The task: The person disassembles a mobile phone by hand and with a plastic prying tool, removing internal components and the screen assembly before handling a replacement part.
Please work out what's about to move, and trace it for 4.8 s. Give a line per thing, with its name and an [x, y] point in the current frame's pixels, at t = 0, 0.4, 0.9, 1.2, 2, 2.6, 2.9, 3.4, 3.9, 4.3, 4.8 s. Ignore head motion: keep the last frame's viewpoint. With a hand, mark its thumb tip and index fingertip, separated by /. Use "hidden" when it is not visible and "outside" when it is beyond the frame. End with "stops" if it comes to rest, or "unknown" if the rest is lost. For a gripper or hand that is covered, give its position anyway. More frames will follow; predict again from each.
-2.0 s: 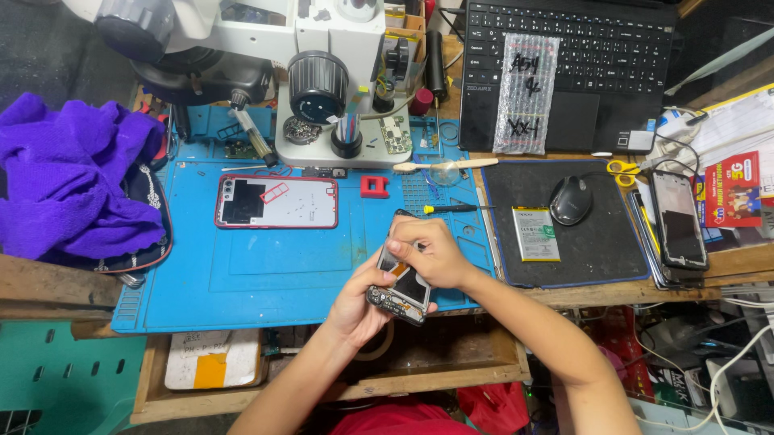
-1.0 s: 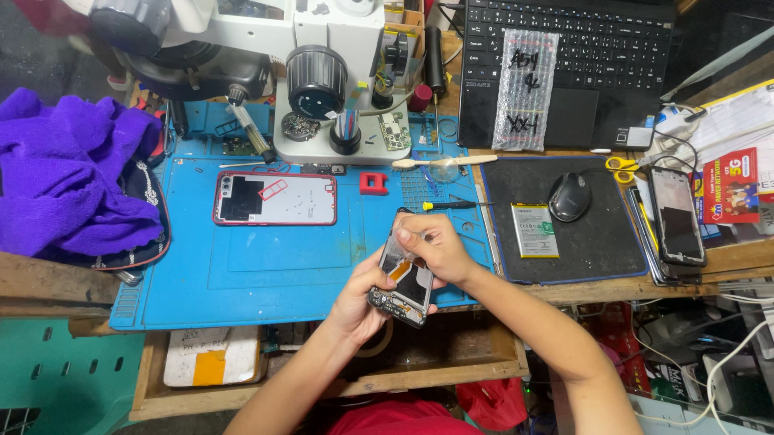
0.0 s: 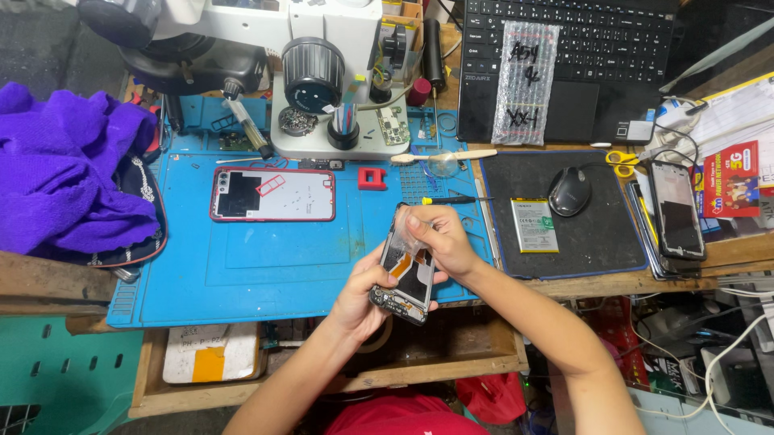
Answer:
clear plastic film: [409, 234] [412, 232] [454, 205] [483, 211] [439, 252] [441, 254] [430, 263] hidden hidden hidden hidden
left hand: [393, 278]/[419, 234] [392, 279]/[420, 234] [383, 285]/[407, 226] [386, 291]/[407, 227] [392, 300]/[408, 242] [405, 301]/[413, 239] [409, 294]/[410, 240] [401, 291]/[407, 236] [401, 296]/[414, 238] stops
right hand: [409, 220]/[416, 243] [414, 216]/[419, 241] [461, 182]/[447, 191] [452, 205]/[460, 190] [408, 271]/[413, 242] [413, 260]/[418, 242] [412, 259]/[415, 249] [409, 265]/[410, 249] [405, 245]/[405, 234] [416, 249]/[409, 235] [420, 251]/[410, 233]

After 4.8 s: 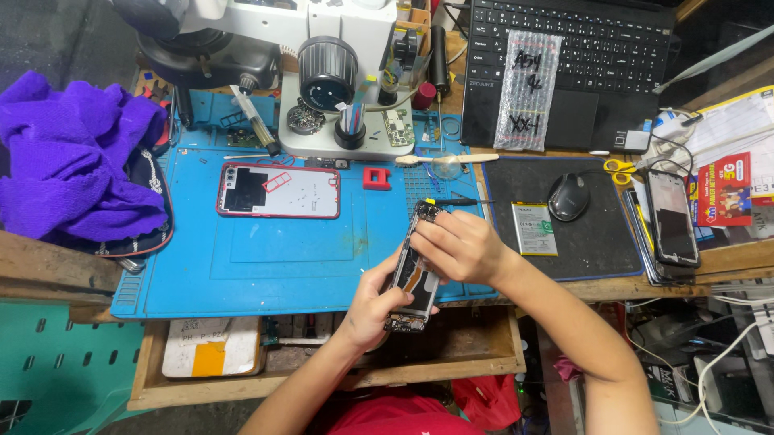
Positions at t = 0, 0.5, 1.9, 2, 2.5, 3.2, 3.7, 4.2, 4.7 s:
opened phone chassis with orange flex cable: [416, 268] [416, 271] [407, 276] [410, 277] [415, 278] [413, 284] [398, 273] [402, 268] [400, 267]
clear plastic film: hidden hidden [439, 252] [437, 255] hidden hidden [461, 257] [541, 244] [707, 387]
left hand: [407, 297]/[421, 241] [404, 298]/[422, 239] [396, 283]/[426, 248] [397, 284]/[427, 250] [404, 289]/[430, 243] [403, 295]/[433, 254] [373, 289]/[412, 250] [383, 291]/[408, 236] [383, 288]/[409, 238]
right hand: [423, 250]/[415, 232] [419, 248]/[417, 234] [419, 261]/[420, 235] [419, 261]/[417, 238] [428, 253]/[429, 244] [423, 263]/[431, 254] [454, 245]/[462, 250] [563, 238]/[568, 250] [740, 399]/[718, 405]

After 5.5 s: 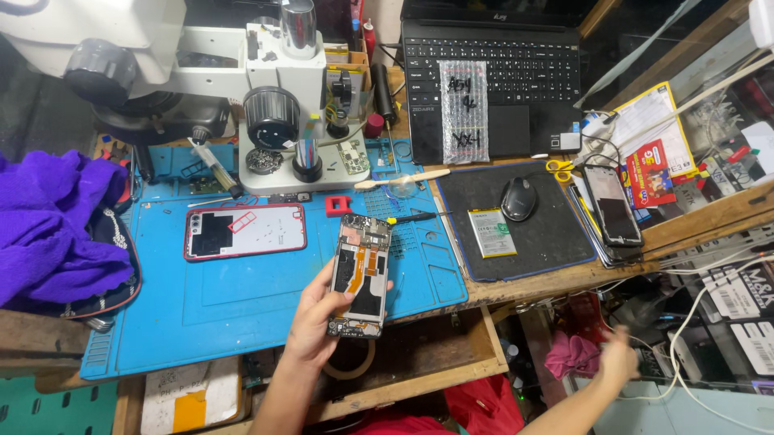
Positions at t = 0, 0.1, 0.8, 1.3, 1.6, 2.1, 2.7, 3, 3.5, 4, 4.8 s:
opened phone chassis with orange flex cable: [360, 277] [359, 276] [368, 270] [348, 233] [343, 234] [347, 250] [350, 253] [350, 252] [346, 250] stops
left hand: [351, 296]/[363, 252] [354, 292]/[362, 253] [368, 290]/[354, 247] [335, 260]/[343, 205] [338, 281]/[353, 197] [341, 305]/[368, 243] [343, 308]/[371, 243] [345, 307]/[372, 242] [341, 302]/[370, 232] [341, 304]/[365, 233] [340, 293]/[336, 180]
right hand: [624, 328]/[611, 335] [602, 332]/[605, 331] [416, 278]/[419, 239] [368, 220]/[366, 197] [359, 217]/[355, 199] [358, 232]/[353, 216] [357, 227]/[358, 218] [363, 230]/[366, 223] [368, 229]/[368, 223] [375, 236]/[379, 232] [374, 224]/[374, 223]

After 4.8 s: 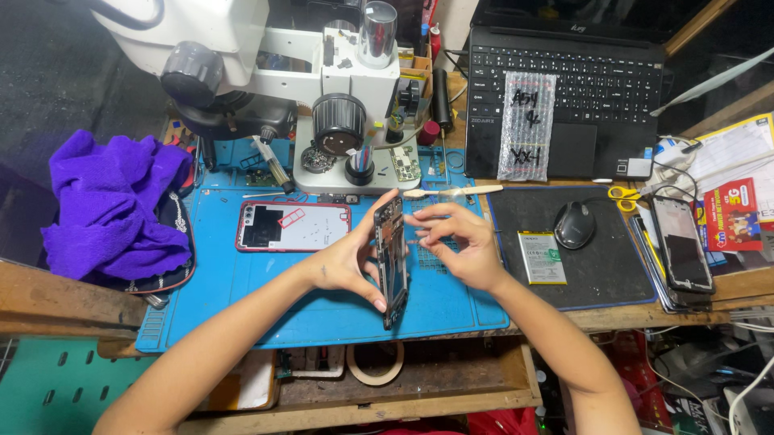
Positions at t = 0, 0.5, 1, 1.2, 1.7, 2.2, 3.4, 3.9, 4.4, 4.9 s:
opened phone chassis with orange flex cable: [392, 260] [392, 250] [394, 250] [395, 252] [395, 251] [394, 251] [406, 240] stops
left hand: [383, 305]/[391, 192] [399, 293]/[377, 179] [392, 292]/[381, 183] [391, 289]/[382, 181] [389, 289]/[383, 182] [392, 288]/[384, 182] [396, 260]/[393, 219] [398, 263]/[399, 226] stops
right hand: [424, 240]/[424, 239] [410, 298]/[403, 210] [408, 296]/[405, 212] [408, 298]/[407, 213] [406, 297]/[407, 218] [406, 298]/[407, 219] [434, 238]/[448, 217] [434, 233]/[447, 224] [433, 233]/[441, 225] [429, 232]/[437, 222]

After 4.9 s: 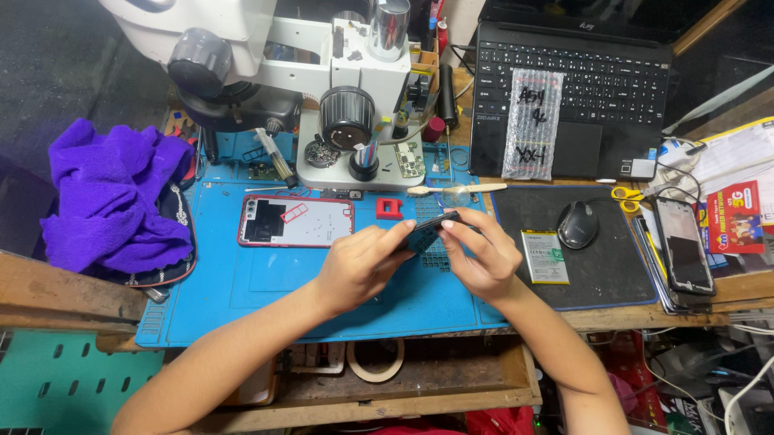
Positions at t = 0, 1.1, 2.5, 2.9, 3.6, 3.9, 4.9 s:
opened phone chassis with orange flex cable: [422, 236] [419, 238] [423, 245] [431, 255] [435, 269] [438, 273] [412, 231]
left hand: [407, 258]/[411, 221] [403, 253]/[456, 184] [404, 266]/[462, 225] [404, 282]/[462, 243] [409, 304]/[467, 255] [415, 315]/[468, 258] [395, 260]/[441, 204]
right hand: [440, 229]/[450, 220] [405, 248]/[452, 209] [397, 251]/[456, 232] [398, 260]/[462, 248] [396, 289]/[466, 262] [402, 305]/[468, 264] [531, 199]/[542, 203]

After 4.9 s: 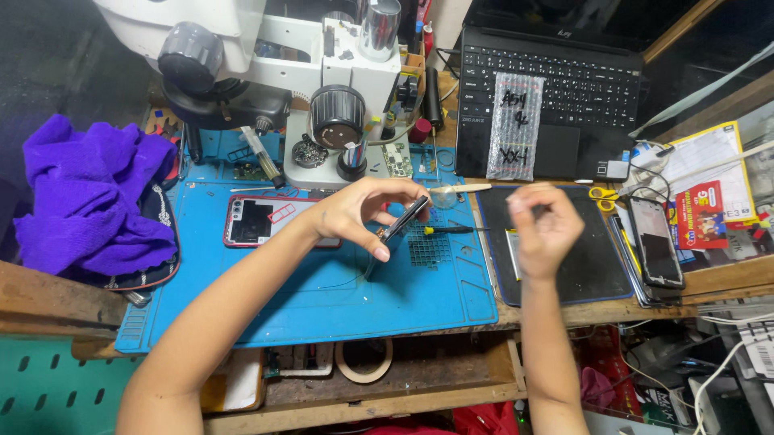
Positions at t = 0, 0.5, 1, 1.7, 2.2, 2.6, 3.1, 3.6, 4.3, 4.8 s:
opened phone chassis with orange flex cable: [400, 231] [415, 232] [417, 231] [413, 231] [415, 233] [405, 235] [416, 257] [425, 252] [428, 246] [429, 247]
red 5G SIM card packet: [700, 216] [700, 216] [700, 216] [702, 210] [698, 202] [704, 172] [721, 208] stops
left hand: [383, 260]/[428, 204] [395, 266]/[446, 220] [397, 263]/[442, 215] [391, 261]/[438, 209] [395, 263]/[441, 213] [392, 273]/[432, 213] [410, 292]/[443, 231] [430, 289]/[443, 217] [433, 280]/[443, 205] [432, 276]/[448, 206]
right hand: [516, 199]/[526, 203] [745, 192]/[751, 200] [743, 231]/[764, 224] [707, 220]/[712, 207] [696, 207]/[709, 191] [694, 192]/[709, 183] [453, 255]/[460, 216] [438, 273]/[432, 230] [440, 267]/[434, 242] [444, 269]/[435, 254]

